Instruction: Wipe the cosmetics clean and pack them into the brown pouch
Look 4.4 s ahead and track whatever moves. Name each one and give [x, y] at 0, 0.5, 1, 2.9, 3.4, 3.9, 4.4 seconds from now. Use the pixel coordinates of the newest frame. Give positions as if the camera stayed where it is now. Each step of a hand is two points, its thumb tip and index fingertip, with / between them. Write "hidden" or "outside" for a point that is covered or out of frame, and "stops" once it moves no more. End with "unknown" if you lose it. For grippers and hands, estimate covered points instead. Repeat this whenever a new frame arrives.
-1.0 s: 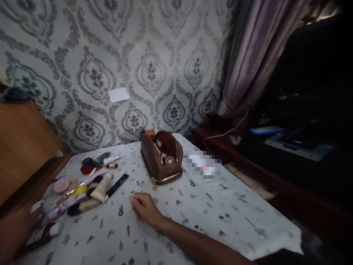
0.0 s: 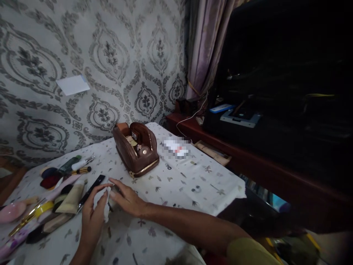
white wipe: [104, 202] [104, 200] [105, 200] [98, 207] [91, 204] stops
glass jar with gold lid: [112, 200] [115, 197] [110, 196] [102, 196] [105, 200] [100, 199] [101, 204]
left hand: [106, 190]/[110, 185] [100, 189]/[109, 185] [110, 197]/[107, 184] [84, 192]/[101, 183] [79, 194]/[99, 186] [91, 191]/[100, 183] [90, 190]/[97, 189]
right hand: [109, 192]/[107, 180] [117, 179]/[107, 188] unknown

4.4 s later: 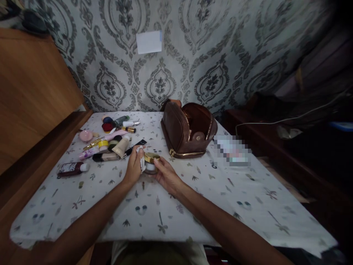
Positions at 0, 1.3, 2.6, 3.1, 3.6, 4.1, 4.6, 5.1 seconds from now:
white wipe: [142, 160] [146, 158] hidden hidden [145, 166] [135, 155] [146, 161] [141, 163]
left hand: [143, 148]/[146, 149] [152, 155]/[152, 148] [148, 151]/[152, 157] [147, 150]/[154, 150] [150, 151]/[153, 150] [141, 148]/[146, 152] [148, 154]/[153, 147] [148, 153]/[153, 151]
right hand: [154, 159]/[152, 158] [161, 153]/[155, 153] [161, 151]/[150, 154] [163, 151]/[151, 151] [159, 153]/[152, 153] [152, 159]/[149, 156] [159, 153]/[154, 154] [159, 152]/[153, 155]

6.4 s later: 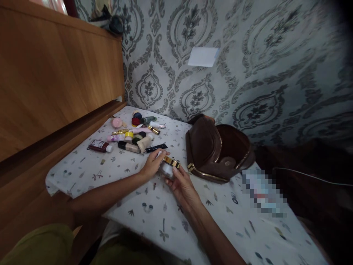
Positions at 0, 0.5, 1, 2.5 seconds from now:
white wipe: [159, 155] [160, 161] [162, 167] [161, 160]
left hand: [168, 151]/[169, 155] [166, 149]/[171, 154] [167, 151]/[174, 155] [167, 162]/[164, 154]
right hand: [172, 167]/[172, 162] [175, 167]/[171, 162] [167, 170]/[178, 156] [227, 152]/[219, 149]

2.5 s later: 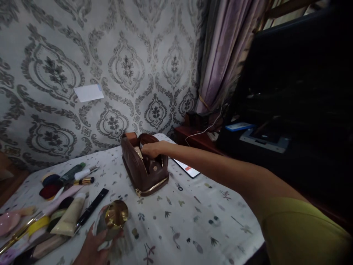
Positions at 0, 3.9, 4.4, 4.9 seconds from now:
white wipe: [99, 223] hidden hidden [119, 181]
glass jar with gold lid: [113, 219] [145, 152] stops
left hand: [104, 222]/[103, 207] [148, 161]/[143, 152] [152, 163]/[146, 156] [129, 173]/[128, 177]

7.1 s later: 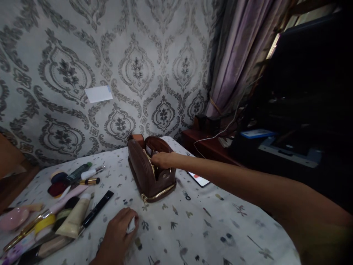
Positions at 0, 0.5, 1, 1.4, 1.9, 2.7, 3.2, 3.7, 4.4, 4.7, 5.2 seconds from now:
white wipe: [131, 225] [131, 225] [131, 225] [131, 225] [131, 224] [133, 223] [123, 219] [121, 219] stops
left hand: [136, 219]/[138, 223] [137, 219]/[138, 221] [137, 219]/[139, 222] [138, 219]/[138, 222] [138, 220]/[138, 223] [134, 223]/[136, 223] [127, 222]/[130, 222] stops
right hand: [158, 168]/[152, 166] [156, 166]/[153, 161] [158, 168]/[153, 166] [155, 144]/[159, 149] [152, 257]/[163, 258] [148, 244]/[162, 253] [113, 210]/[122, 222] [114, 213]/[124, 224] [114, 216]/[124, 226] stops

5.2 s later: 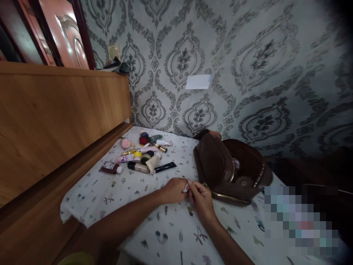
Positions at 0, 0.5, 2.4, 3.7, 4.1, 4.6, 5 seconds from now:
white wipe: [186, 188] [187, 189] hidden [141, 147] [143, 145] [142, 137] [179, 168]
pale pink tube with silver collar: [149, 149] [149, 149] [149, 149] [149, 149] [151, 148] [153, 141] [187, 186]
left hand: [187, 193]/[189, 193] [186, 193]/[188, 194] [187, 195]/[189, 195] [142, 151]/[142, 150] [144, 151]/[142, 148] [148, 137]/[146, 136] [192, 170]/[187, 173]
right hand: [188, 180]/[189, 193] [188, 181]/[189, 193] [193, 181]/[192, 194] [187, 182]/[186, 195] [186, 182]/[186, 195] [186, 183]/[184, 191] [185, 194]/[184, 175]

